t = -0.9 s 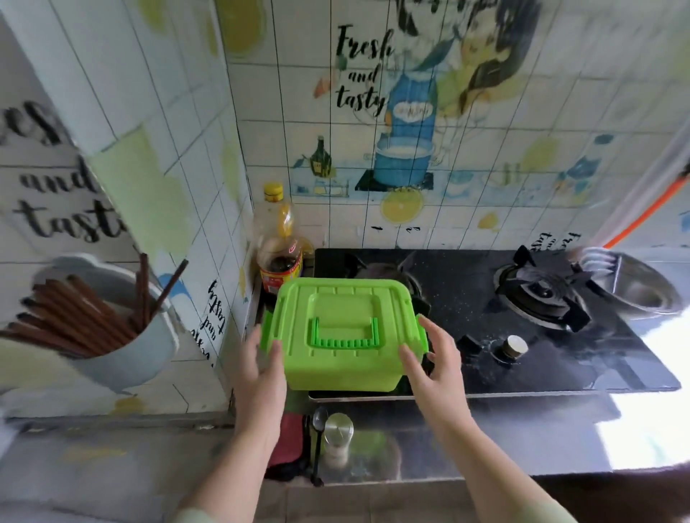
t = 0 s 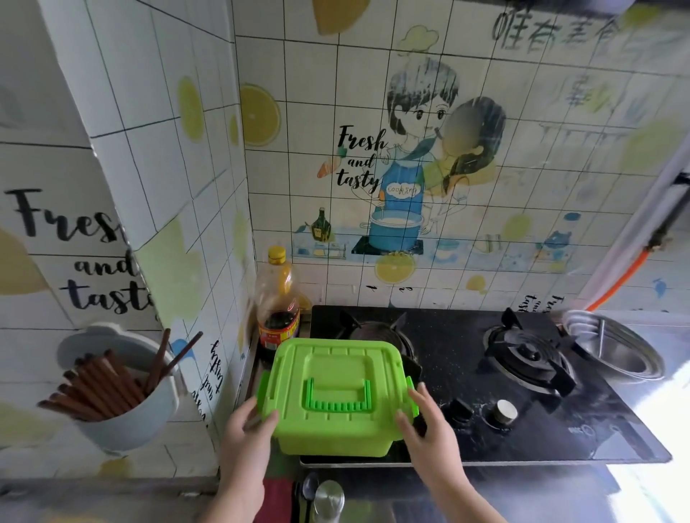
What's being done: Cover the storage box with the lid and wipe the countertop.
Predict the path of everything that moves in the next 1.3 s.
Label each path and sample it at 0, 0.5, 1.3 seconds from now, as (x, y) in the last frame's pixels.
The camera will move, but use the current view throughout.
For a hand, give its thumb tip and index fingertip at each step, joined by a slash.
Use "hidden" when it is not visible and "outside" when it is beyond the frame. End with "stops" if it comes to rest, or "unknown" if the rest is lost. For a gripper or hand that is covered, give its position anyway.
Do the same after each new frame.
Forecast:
left hand: (278, 413)/(262, 396) (271, 416)/(269, 399) (278, 392)/(262, 374)
right hand: (394, 412)/(407, 382) (400, 404)/(405, 393) (407, 391)/(414, 379)

